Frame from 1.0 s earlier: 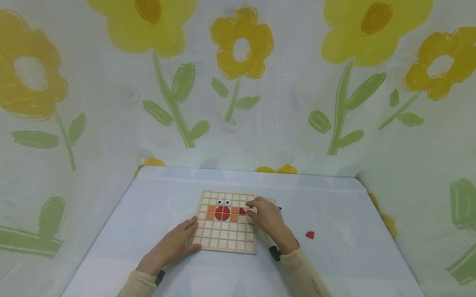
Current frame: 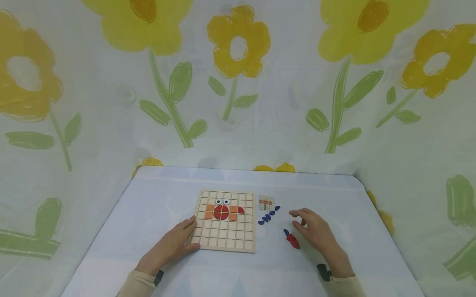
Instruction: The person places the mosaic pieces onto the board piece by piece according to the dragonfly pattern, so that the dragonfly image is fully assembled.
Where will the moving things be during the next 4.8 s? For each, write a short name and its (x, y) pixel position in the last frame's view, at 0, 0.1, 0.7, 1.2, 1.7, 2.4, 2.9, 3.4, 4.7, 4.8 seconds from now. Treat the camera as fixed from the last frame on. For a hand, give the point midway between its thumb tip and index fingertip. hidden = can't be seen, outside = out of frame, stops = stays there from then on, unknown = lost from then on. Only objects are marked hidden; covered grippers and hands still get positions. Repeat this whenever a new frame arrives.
red quarter-circle piece: hidden hidden (308, 233) (307, 233) (306, 233) (305, 232) (305, 232) (305, 231) (279, 214) (275, 213)
right hand: (290, 221) (294, 224) (309, 235) (306, 237) (305, 237) (303, 237) (304, 236) (304, 236) (276, 218) (272, 217)

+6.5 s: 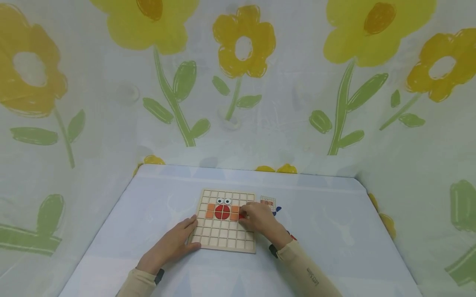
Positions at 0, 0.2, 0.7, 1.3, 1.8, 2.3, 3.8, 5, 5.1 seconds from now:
red quarter-circle piece: (292, 240) (292, 240) (292, 240) (292, 240) (292, 240) (292, 240) (282, 246) (277, 241) (275, 239)
right hand: (237, 220) (237, 220) (237, 221) (240, 224) (271, 218) (293, 234) (280, 250) (276, 245) (274, 244)

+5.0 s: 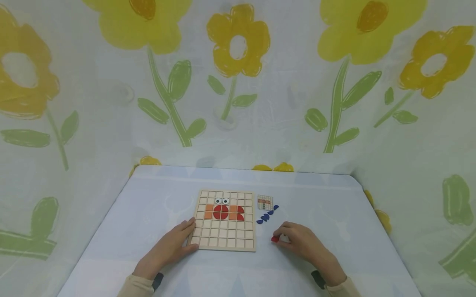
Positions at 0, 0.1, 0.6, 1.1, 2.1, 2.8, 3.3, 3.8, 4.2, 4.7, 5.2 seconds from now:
red quarter-circle piece: (275, 239) (273, 237) (264, 228) (246, 208) (212, 195) (202, 204) stops
right hand: (274, 243) (272, 242) (262, 233) (244, 212) (210, 197) (200, 206) stops

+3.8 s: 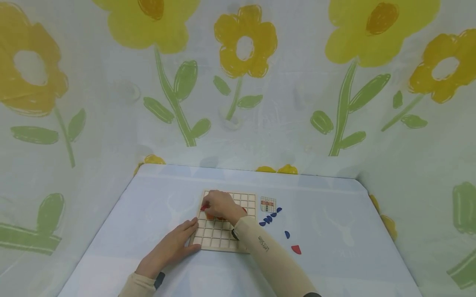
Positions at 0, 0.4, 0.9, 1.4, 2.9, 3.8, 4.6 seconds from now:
right hand: (202, 210) (202, 210) (202, 210) (202, 207) (241, 218) (292, 249) (295, 250)

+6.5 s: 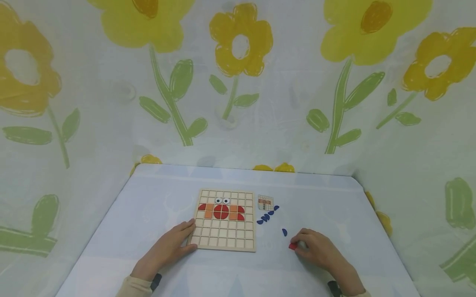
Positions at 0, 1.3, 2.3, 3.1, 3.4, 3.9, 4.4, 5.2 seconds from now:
red quarter-circle piece: (293, 246) (251, 223) (205, 198) (200, 213) stops
right hand: (292, 251) (250, 226) (203, 200) (197, 215) stops

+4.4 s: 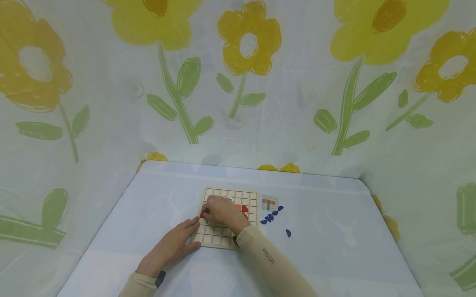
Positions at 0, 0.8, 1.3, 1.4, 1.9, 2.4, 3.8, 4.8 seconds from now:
blue semicircle piece: (280, 208) (280, 208) (280, 208) (280, 208) hidden hidden (281, 208) (240, 209)
right hand: (202, 215) (201, 215) (202, 213) (205, 211) (243, 201) (278, 207) (279, 212) (239, 212)

